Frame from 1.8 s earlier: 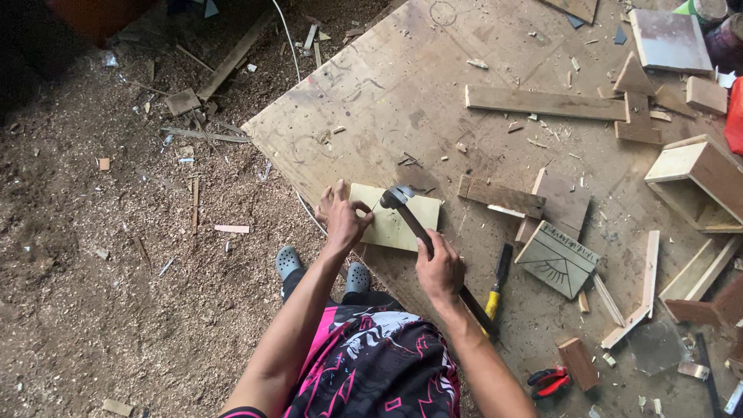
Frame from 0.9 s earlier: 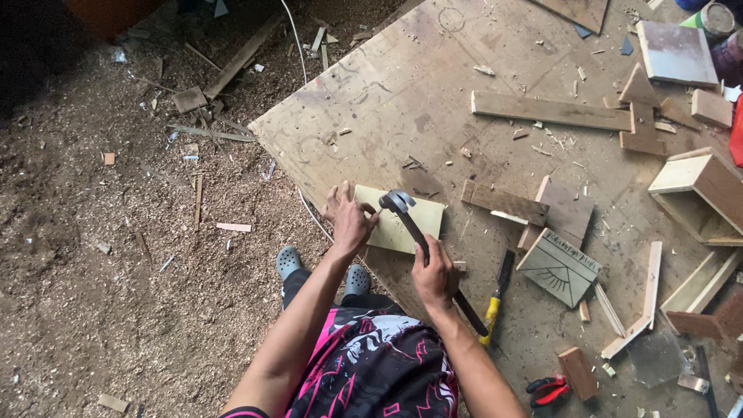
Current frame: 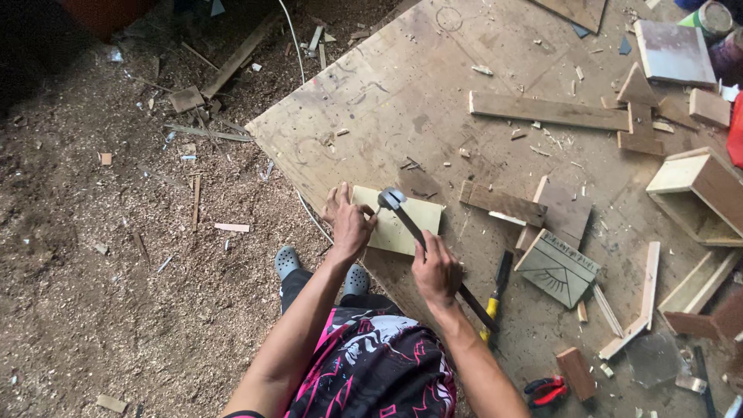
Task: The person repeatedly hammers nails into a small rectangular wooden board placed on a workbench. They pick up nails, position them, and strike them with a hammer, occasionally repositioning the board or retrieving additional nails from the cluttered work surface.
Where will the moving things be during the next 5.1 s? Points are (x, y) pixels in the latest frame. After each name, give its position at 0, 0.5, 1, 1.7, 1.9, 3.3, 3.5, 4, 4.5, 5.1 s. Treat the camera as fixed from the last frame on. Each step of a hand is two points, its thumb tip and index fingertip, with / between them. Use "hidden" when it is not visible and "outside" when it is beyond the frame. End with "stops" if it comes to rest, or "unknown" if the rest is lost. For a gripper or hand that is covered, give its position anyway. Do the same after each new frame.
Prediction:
claw hammer: (431, 252) (427, 254) (428, 250) (446, 264) (446, 265) (445, 265) (445, 264) (445, 265) (445, 263) (435, 254)
small metal nail: (377, 210) (378, 210) (376, 211) (378, 190) (390, 175) hidden hidden hidden hidden hidden
small metal nail: hidden hidden hidden hidden hidden hidden hidden hidden (401, 192) (372, 207)
left hand: (378, 221)/(374, 214) (377, 220)/(374, 213) (377, 220)/(373, 214) (377, 198)/(374, 195) (384, 181)/(382, 178) (415, 176)/(417, 168) (416, 188)/(419, 183) (425, 191)/(421, 188) (396, 200)/(395, 194) (368, 217)/(364, 206)
right hand: (417, 242)/(424, 232) (416, 243)/(423, 234) (413, 240)/(420, 229) (441, 265)/(450, 257) (440, 265)/(448, 258) (440, 263)/(450, 256) (440, 264)/(450, 257) (440, 264)/(449, 258) (442, 265)/(450, 258) (428, 249)/(438, 240)

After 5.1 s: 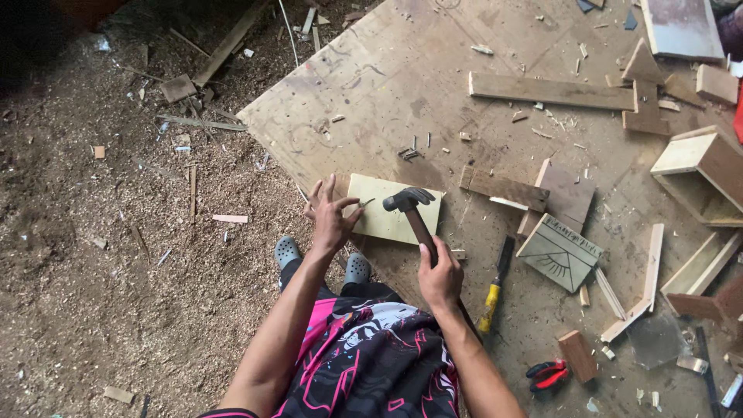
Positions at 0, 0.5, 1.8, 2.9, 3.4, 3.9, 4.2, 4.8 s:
right hand: (423, 245)/(434, 236) (407, 234)/(416, 223) (407, 235)/(414, 224) (408, 234)/(416, 223) (404, 237)/(411, 226) (403, 236)/(408, 225) (403, 238)/(410, 226) (413, 241)/(422, 232)

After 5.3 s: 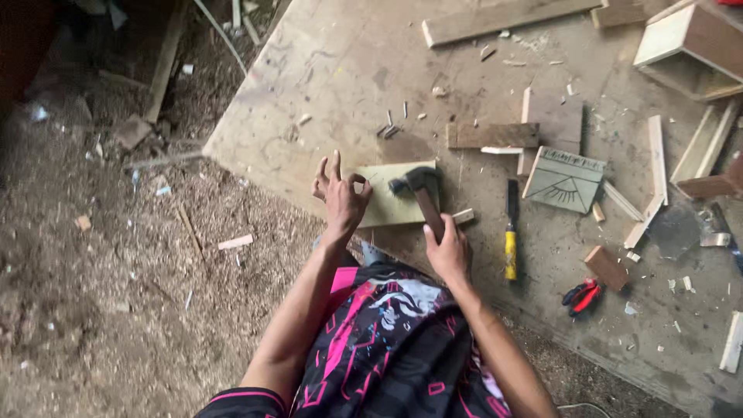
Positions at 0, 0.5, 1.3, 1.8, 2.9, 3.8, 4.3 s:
claw hammer: (437, 228) (425, 232) stops
small metal nail: hidden hidden hidden hidden hidden (372, 131) (367, 175)
left hand: (370, 188)/(365, 185) (372, 132)/(374, 125) (393, 127)/(391, 127) (370, 103)/(370, 95) (362, 128)/(364, 127) (363, 133)/(364, 124) (357, 183)/(363, 173)
right hand: (427, 227)/(441, 217) (416, 237)/(431, 226) (414, 237)/(434, 225) (414, 237)/(433, 227) (413, 239)/(432, 229) (413, 234)/(432, 223) (416, 234)/(434, 223)

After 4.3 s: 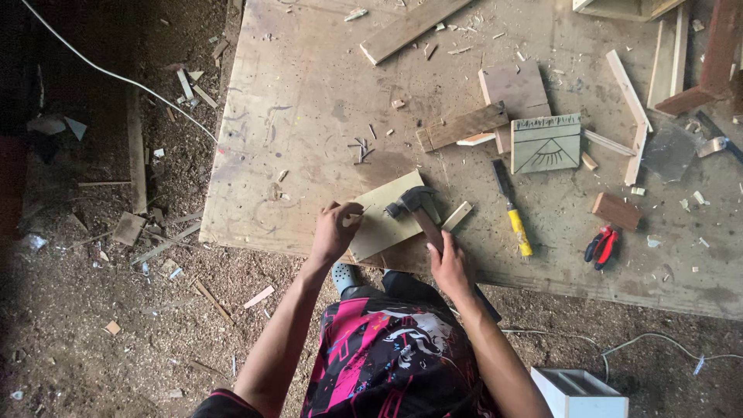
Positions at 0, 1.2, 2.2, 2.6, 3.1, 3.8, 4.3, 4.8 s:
claw hammer: (440, 245) (439, 241) (417, 244) (415, 247) (413, 247) stops
left hand: (359, 221)/(361, 209) (354, 209)/(354, 202) (343, 219)/(345, 211) (350, 213)/(349, 208) stops
right hand: (431, 247)/(444, 230) (430, 242)/(441, 227) (402, 238)/(409, 227) (398, 241)/(404, 230) (398, 241)/(404, 231) (396, 241)/(403, 232) (401, 240)/(409, 230) (395, 243)/(403, 235)

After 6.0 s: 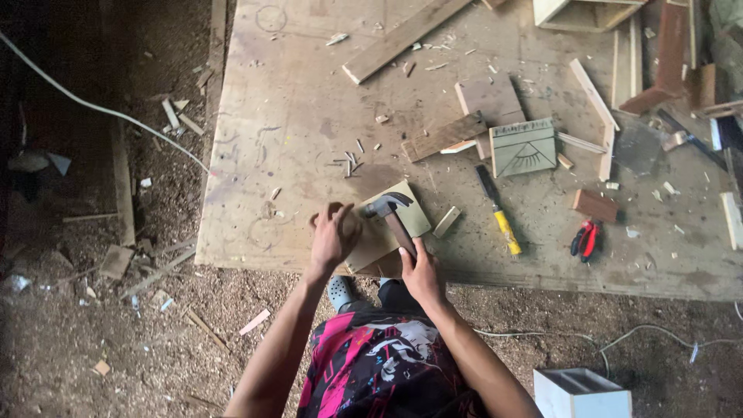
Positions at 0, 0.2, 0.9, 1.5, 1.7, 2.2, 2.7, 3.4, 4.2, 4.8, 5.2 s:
claw hammer: (409, 246) (408, 246) (493, 264) (635, 273) (654, 267) (665, 244) outside outside outside stops
pale rectangular wooden board: (381, 226) (373, 229) (339, 220) (339, 220) (339, 220) (339, 220) hidden hidden hidden hidden hidden
left hand: (359, 228)/(351, 204) (371, 251)/(363, 235) (491, 256)/(503, 252) (618, 239)/(613, 237) (640, 244)/(643, 241) (665, 216)/(662, 222) outside outside outside stops
right hand: (402, 249)/(411, 237) (399, 249)/(411, 240) (482, 283)/(490, 262) (631, 277)/(642, 283) (645, 272)/(652, 278) (662, 255)/(668, 243) outside outside outside outside outside

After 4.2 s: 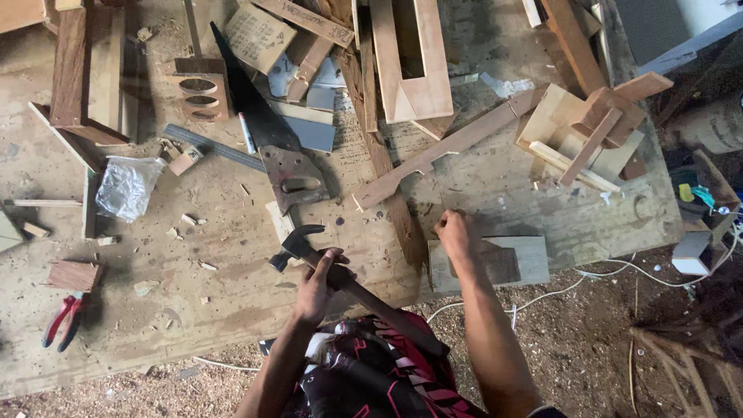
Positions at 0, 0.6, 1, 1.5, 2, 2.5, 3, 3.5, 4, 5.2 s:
left hand: (326, 255)/(340, 253) (328, 253)/(340, 250) (328, 252)/(341, 251) (327, 254)/(338, 253) (316, 254)/(327, 253) (317, 256)/(328, 256) (319, 255)/(330, 255) (320, 254)/(331, 256) (317, 254)/(329, 254) (310, 256)/(322, 257)
right hand: (436, 223)/(441, 220) (428, 244)/(432, 239) (431, 221)/(431, 216) (427, 218)/(431, 213) (429, 233)/(436, 228) (413, 204)/(421, 200) (450, 194)/(453, 189) (452, 204)/(457, 200) (405, 162)/(404, 160) (405, 147)/(411, 146)

